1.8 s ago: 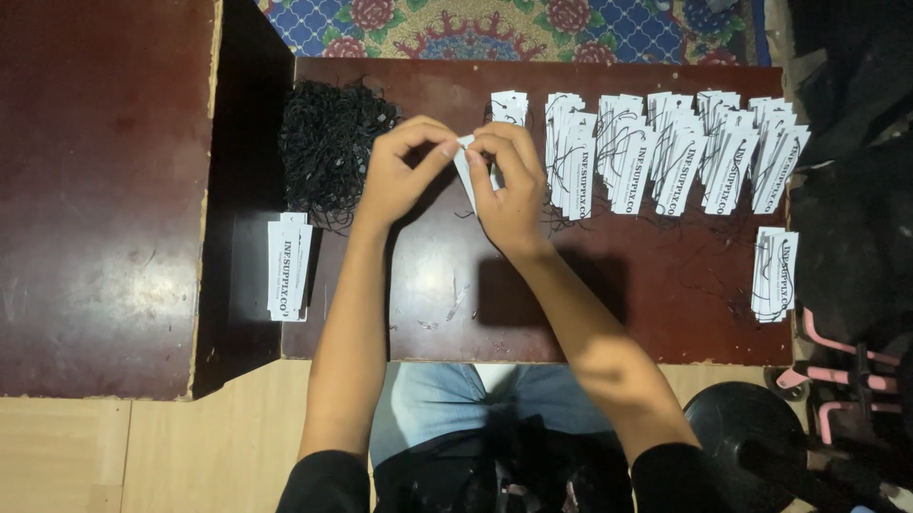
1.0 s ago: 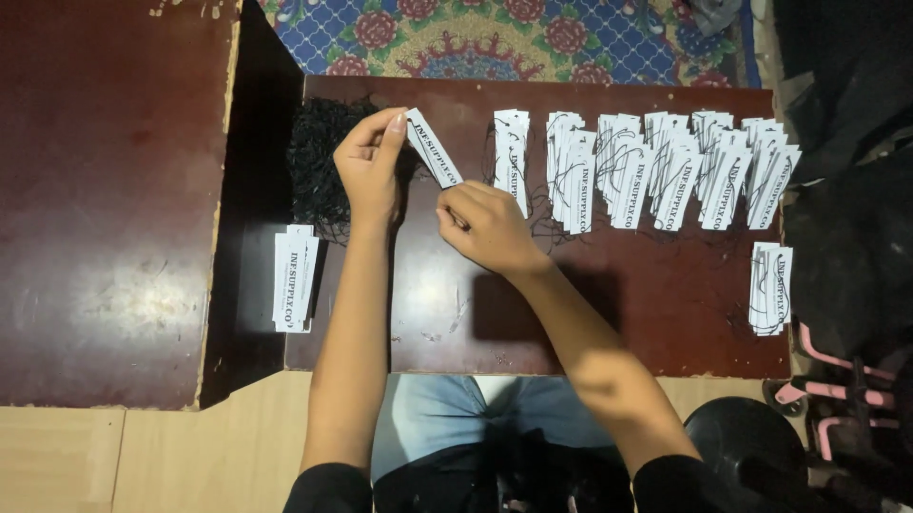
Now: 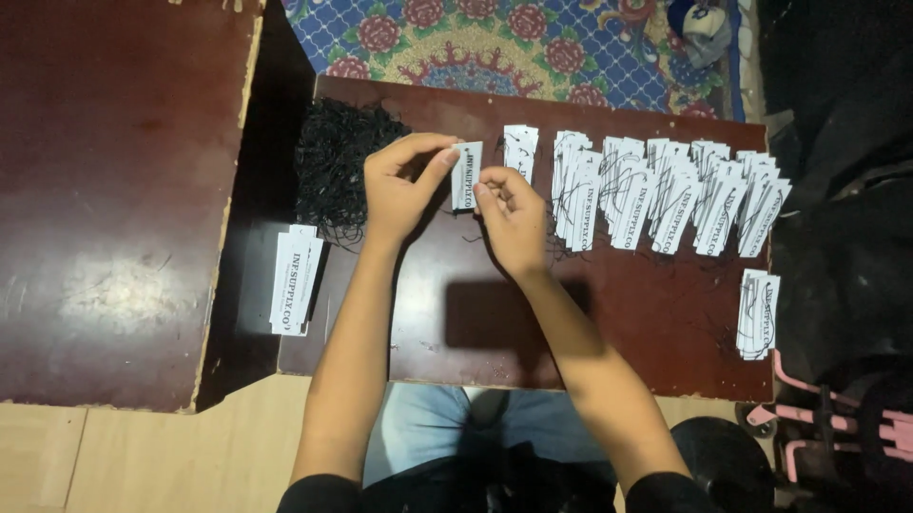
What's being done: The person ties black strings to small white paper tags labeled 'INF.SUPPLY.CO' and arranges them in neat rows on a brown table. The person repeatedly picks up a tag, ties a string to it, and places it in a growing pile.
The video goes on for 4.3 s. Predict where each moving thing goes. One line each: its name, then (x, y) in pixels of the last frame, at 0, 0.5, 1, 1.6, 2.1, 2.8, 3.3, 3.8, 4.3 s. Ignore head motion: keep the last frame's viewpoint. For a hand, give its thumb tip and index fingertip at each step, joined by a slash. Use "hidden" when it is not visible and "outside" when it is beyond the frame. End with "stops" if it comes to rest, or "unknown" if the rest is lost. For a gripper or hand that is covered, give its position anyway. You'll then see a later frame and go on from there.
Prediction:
white paper tag: (465, 175) (530, 197) (797, 325) (763, 316) (768, 304) (769, 317) stops
black string: (465, 204) (516, 233) (784, 344) hidden hidden hidden hidden hidden hidden
black string: hidden hidden hidden hidden hidden hidden (443, 175) (458, 180) (484, 208)
left hand: (459, 147)/(457, 138) (444, 150)/(447, 152) (433, 151)/(436, 155) (435, 152)/(439, 158) (434, 150)/(438, 156) (438, 174)/(447, 165) (437, 185)/(437, 183) (456, 164)/(452, 151) (483, 194)/(481, 173)
right hand: (484, 185)/(478, 179) (542, 205)/(538, 198) (803, 339)/(803, 336) (793, 329)/(791, 322) (753, 321)/(776, 323) (490, 260)/(500, 266) (456, 215)/(453, 220) (463, 202)/(463, 186) (461, 207)/(461, 221)

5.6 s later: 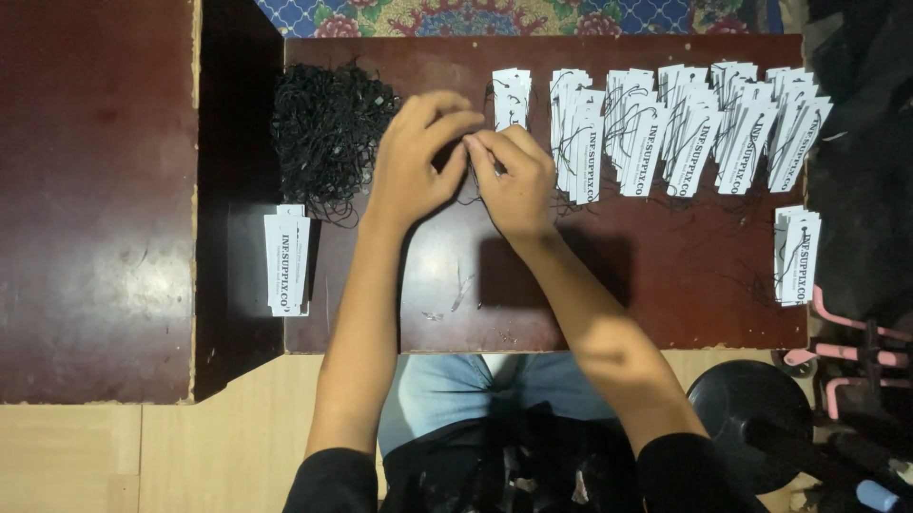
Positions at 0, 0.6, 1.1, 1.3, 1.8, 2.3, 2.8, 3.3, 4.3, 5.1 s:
white paper tag: hidden hidden hidden hidden hidden (284, 264) (292, 259) (490, 166) (482, 173) (474, 179)
black string: (469, 137) (471, 138) (467, 143) (467, 144) (450, 125) (440, 122) (443, 122) (463, 128) (472, 139) (477, 145)
left hand: (463, 137)/(477, 123) (471, 137)/(483, 128) (467, 149)/(482, 133) (470, 148)/(482, 135) (447, 119)/(449, 124) (438, 115)/(443, 125) (442, 114)/(446, 121) (462, 130)/(463, 122) (469, 138)/(470, 130) (474, 143)/(482, 144)
right hand: (475, 138)/(472, 143) (475, 133)/(475, 138) (472, 135)/(477, 155) (473, 135)/(480, 159) (409, 176)/(418, 187) (286, 271)/(298, 232) (301, 251)/(297, 231) (498, 137)/(508, 117) (486, 147)/(483, 138) (482, 150)/(479, 149)

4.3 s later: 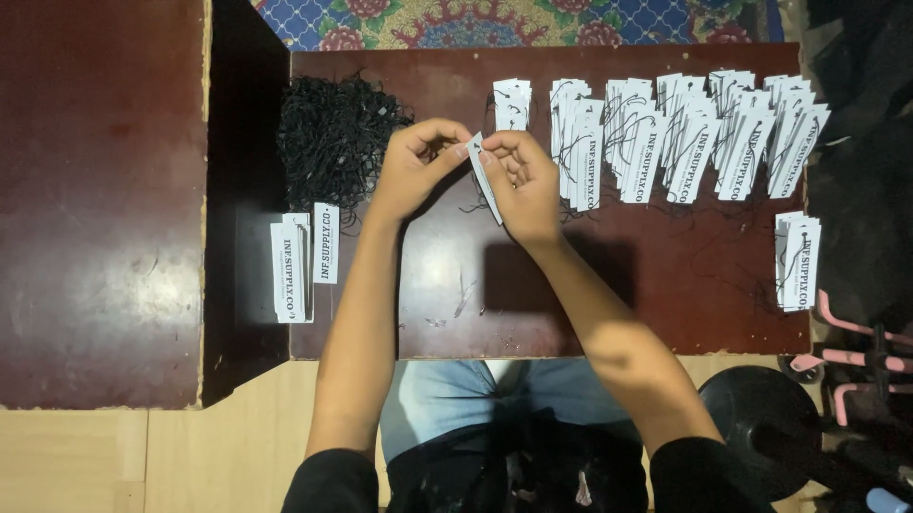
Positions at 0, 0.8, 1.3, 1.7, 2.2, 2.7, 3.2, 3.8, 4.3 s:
white paper tag: (485, 178) (477, 184) (467, 174) (450, 134) (420, 114) (410, 124) (447, 141) (461, 144) (460, 145)
black string: (475, 145) (479, 150) (476, 151) (453, 174) (426, 177) (429, 181) (446, 175) (461, 184) (460, 186)
left hand: (472, 144)/(472, 137) (476, 149)/(484, 149) (474, 146)/(480, 142) (428, 112)/(435, 105) (383, 97)/(391, 86) (379, 99)/(386, 89) (427, 114)/(433, 108) (439, 124)/(446, 98) (437, 126)/(444, 102)
right hand: (488, 153)/(485, 144) (484, 156)/(482, 155) (483, 159)/(480, 164) (468, 192)/(463, 205) (461, 233)/(464, 236) (463, 231)/(466, 235) (480, 167)/(475, 155) (479, 164)/(474, 169) (479, 163)/(474, 168)

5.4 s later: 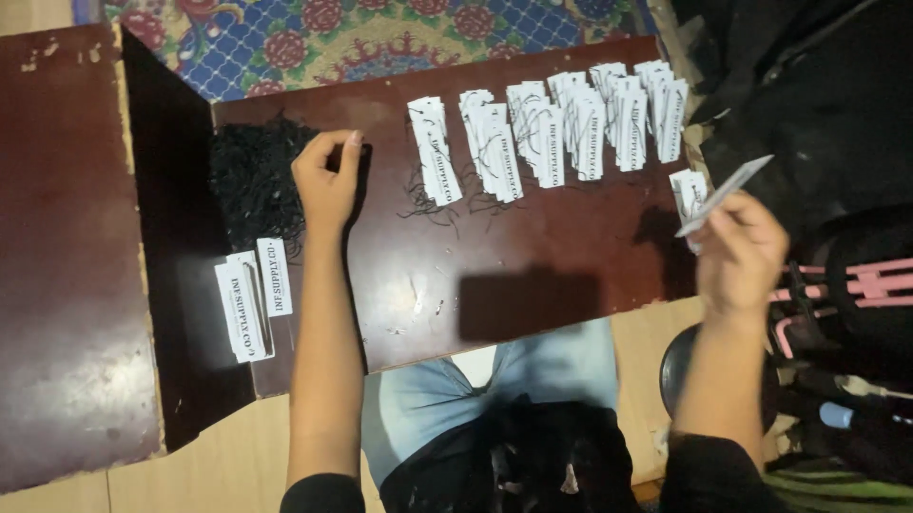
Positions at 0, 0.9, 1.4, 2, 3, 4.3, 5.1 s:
white paper tag: (725, 195) (703, 214) (703, 200) (699, 201) (701, 202) stops
right hand: (712, 213)/(712, 206) (720, 219)/(725, 207) (691, 201)/(705, 189) (683, 203)/(709, 184) (685, 216)/(721, 184) (678, 212)/(745, 178) (684, 213)/(736, 169)

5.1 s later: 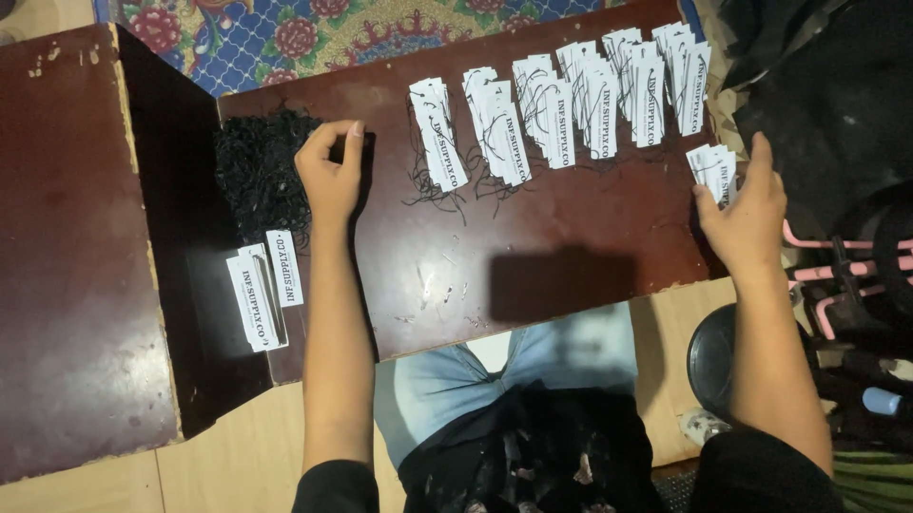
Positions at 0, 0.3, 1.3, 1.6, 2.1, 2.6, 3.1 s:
left hand: (357, 126)/(365, 132) (357, 125)/(364, 133) (354, 126)/(361, 133) (327, 118)/(334, 115) (313, 128)/(316, 122) (312, 129)/(314, 123) (332, 143)/(332, 145)
right hand: (703, 187)/(761, 136) (708, 182)/(759, 132) (704, 215)/(789, 148) (635, 190)/(636, 179) (377, 170)/(364, 170) (365, 194)/(350, 196) (362, 193)/(351, 198)

